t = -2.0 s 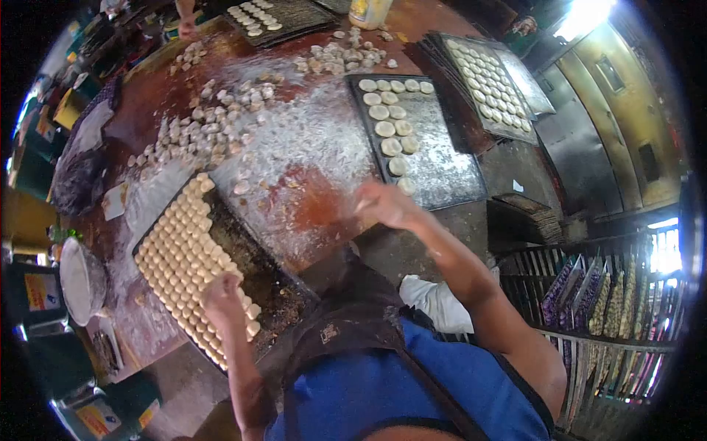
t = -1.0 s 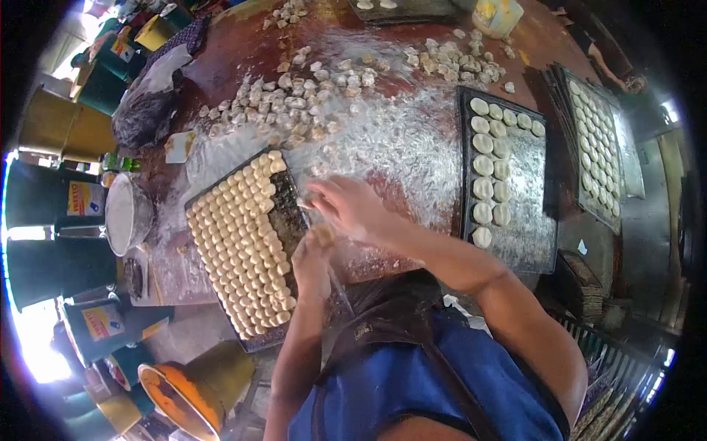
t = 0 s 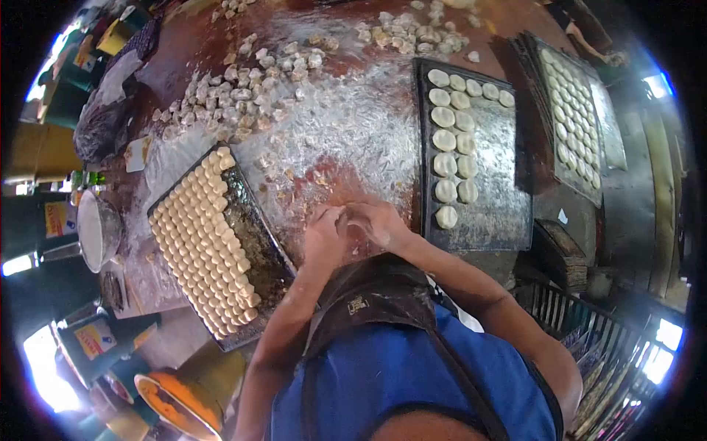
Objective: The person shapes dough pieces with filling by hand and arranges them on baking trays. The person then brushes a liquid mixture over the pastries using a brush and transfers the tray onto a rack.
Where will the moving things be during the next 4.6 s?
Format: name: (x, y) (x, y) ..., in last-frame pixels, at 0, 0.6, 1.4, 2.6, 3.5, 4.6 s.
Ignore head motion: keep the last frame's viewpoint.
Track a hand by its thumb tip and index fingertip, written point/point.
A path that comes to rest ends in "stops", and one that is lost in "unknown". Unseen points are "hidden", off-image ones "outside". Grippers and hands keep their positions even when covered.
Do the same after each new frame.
pale dough piece: (346, 219) (401, 220) (466, 220) stops
pale dough piece: hidden hidden hidden (318, 232) (333, 215) (483, 98)
left hand: (345, 215)/(344, 210) (273, 250)/(270, 240) (284, 223)/(289, 214) (319, 234)/(322, 214) (324, 233)/(325, 221) (328, 204)/(326, 195)
right hand: (348, 222)/(346, 206) (302, 204)/(313, 169) (458, 231)/(473, 215) (336, 245)/(327, 231) (339, 220)/(331, 207) (472, 85)/(478, 92)

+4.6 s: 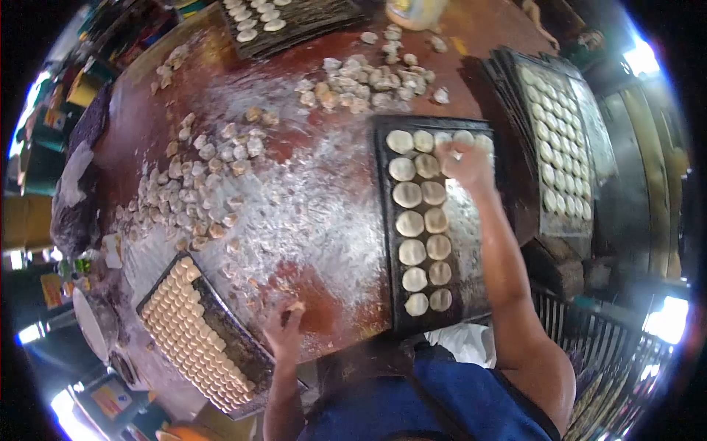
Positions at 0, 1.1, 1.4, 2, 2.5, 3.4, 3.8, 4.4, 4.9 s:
pale dough piece: hidden (269, 310) (294, 350) (300, 326) (356, 280) (453, 190) stops
pale dough piece: hidden hidden hidden hidden hidden hidden (287, 308) (286, 354) (309, 317)
tan filling ball: (295, 308) (259, 330) hidden hidden hidden hidden hidden hidden hidden
left hand: (296, 309)/(292, 300) (256, 331)/(261, 318) (279, 365)/(279, 348) (296, 336)/(290, 329) (233, 351)/(227, 344) (294, 336)/(294, 324) (297, 332)/(300, 325) (285, 358)/(286, 338) (304, 326)/(301, 317)
right hand: (440, 147)/(448, 149) (278, 328)/(265, 306) (289, 365)/(284, 352) (311, 325)/(301, 315) (264, 329)/(258, 304) (432, 213)/(449, 193) (294, 323)/(293, 315) (293, 371)/(282, 363) (318, 323)/(311, 310)

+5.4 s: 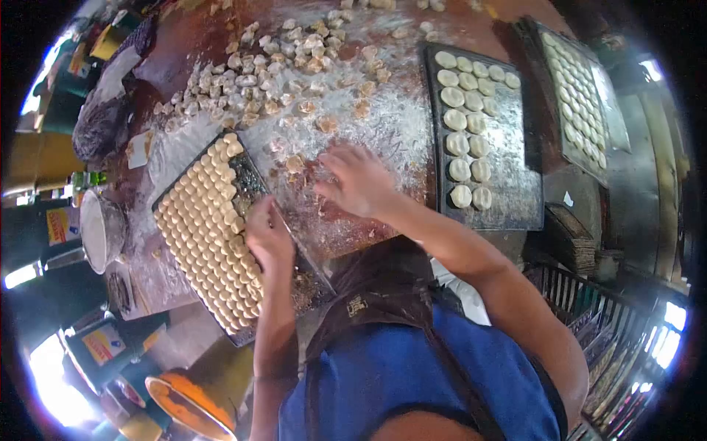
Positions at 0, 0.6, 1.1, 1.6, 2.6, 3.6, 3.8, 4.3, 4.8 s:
pale dough piece: (439, 158) (525, 125) (494, 126) stops
pale dough piece: hidden hidden hidden (318, 199) (356, 197) (498, 148) stops
pale dough piece: hidden hidden hidden hidden hidden hidden hidden (334, 121) (328, 212)
tan filling ball: hidden (239, 181) (345, 184) (319, 213) hidden hidden hidden hidden hidden
tan filling ball: hidden hidden hidden hidden hidden (300, 168) (350, 190) (336, 176) hidden
left hand: (275, 210)/(272, 196) (236, 177)/(230, 167) (353, 183)/(350, 179) (313, 203)/(321, 193) (346, 207)/(355, 193) (293, 170)/(293, 159) (340, 183)/(341, 176) (345, 181)/(337, 168) (329, 214)/(329, 188)
right hand: (321, 183)/(327, 154) (524, 125)/(526, 121) (424, 104)/(426, 84) (326, 207)/(324, 187) (363, 198)/(352, 189) (500, 146)/(507, 142) (482, 147)/(495, 140) (345, 129)/(341, 112) (348, 221)/(338, 203)

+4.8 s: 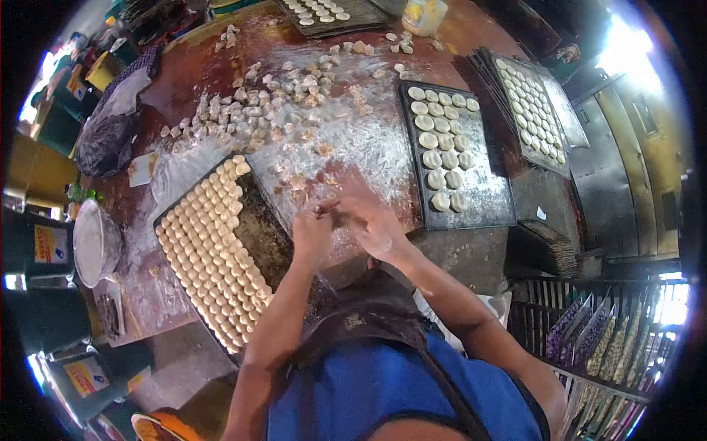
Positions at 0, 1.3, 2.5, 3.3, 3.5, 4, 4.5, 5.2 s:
pale dough piece: (333, 214) (358, 215) (470, 179) stops
pale dough piece: hidden hidden (320, 200) (352, 216) (347, 218) (422, 202) (491, 188) (474, 201)
tan filling ball: hidden hidden hidden hidden hidden hidden (235, 185) (363, 209)
left hand: (333, 215)/(332, 195) (236, 226)/(232, 223) (323, 202)/(328, 194) (356, 215)/(353, 205) (348, 218)/(342, 207) (289, 215)/(287, 204) (238, 182)/(231, 173) (364, 203)/(366, 205)
right hand: (352, 217)/(343, 202) (355, 220)/(359, 205) (332, 205)/(328, 186) (363, 215)/(355, 205) (359, 209)/(351, 200) (319, 203)/(322, 179) (477, 195)/(476, 193) (324, 160)/(318, 147)

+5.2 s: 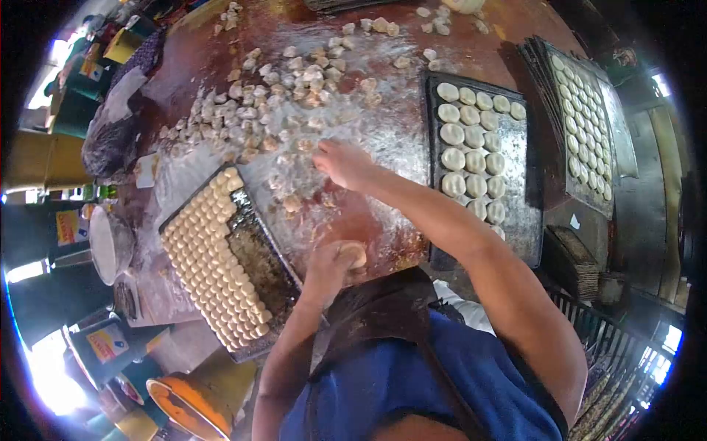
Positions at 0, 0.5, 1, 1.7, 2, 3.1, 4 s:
pale dough piece: (319, 154) (320, 271) (345, 247) (352, 246) (355, 245) (508, 126) (508, 126)
pale dough piece: hidden hidden hidden hidden hidden (344, 124) (344, 240)
tan filling ball: hidden hidden hidden hidden (222, 229) (320, 213) hidden
left hand: (353, 251)/(358, 248) (317, 290)/(324, 272) (342, 248)/(344, 230) (298, 251)/(296, 233) (220, 233)/(217, 226) (313, 214)/(319, 209) (340, 245)/(344, 229)
right hand: (323, 178)/(316, 161) (324, 278)/(322, 262) (353, 257)/(348, 241) (313, 239)/(316, 214) (347, 254)/(356, 237) (340, 139)/(341, 123) (355, 242)/(348, 226)

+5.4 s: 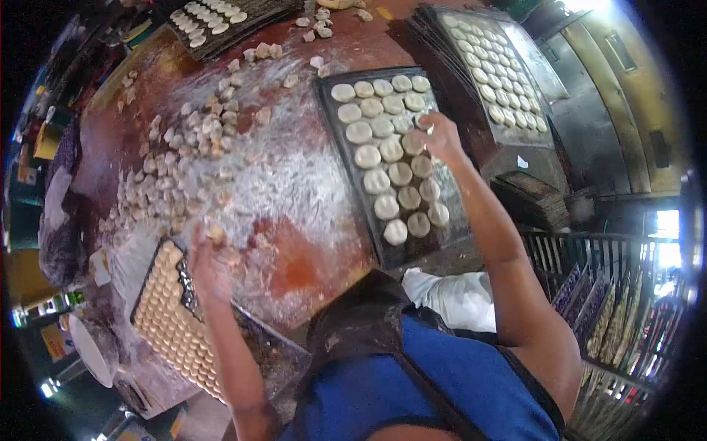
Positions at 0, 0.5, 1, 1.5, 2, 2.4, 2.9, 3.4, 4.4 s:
pale dough piece: hidden (259, 113) (273, 294) (294, 267) (291, 262) (364, 202) (448, 134) (433, 139) (433, 139)
pale dough piece: (291, 80) (291, 80) (291, 80) (291, 80) (291, 80) (291, 80) (291, 80) (291, 80) (294, 263)
tan filling ball: (214, 233) (297, 257) (277, 301) hidden hidden hidden hidden hidden hidden
tan filling ball: hidden hidden hidden hidden hidden hidden (189, 251) (279, 255) hidden
left hand: (201, 240)/(202, 228) (293, 258)/(288, 246) (267, 301)/(268, 285) (292, 285)/(284, 261) (294, 278)/(294, 267) (203, 298)/(193, 289) (178, 257)/(177, 248) (286, 262)/(276, 250) (286, 289)/(283, 270)
right hand: (420, 129)/(424, 122) (265, 123)/(261, 113) (266, 299)/(261, 273) (304, 276)/(300, 262) (303, 267)/(290, 260) (265, 265)/(274, 241) (448, 132)/(454, 126) (300, 86)/(294, 72) (295, 280)/(292, 270)

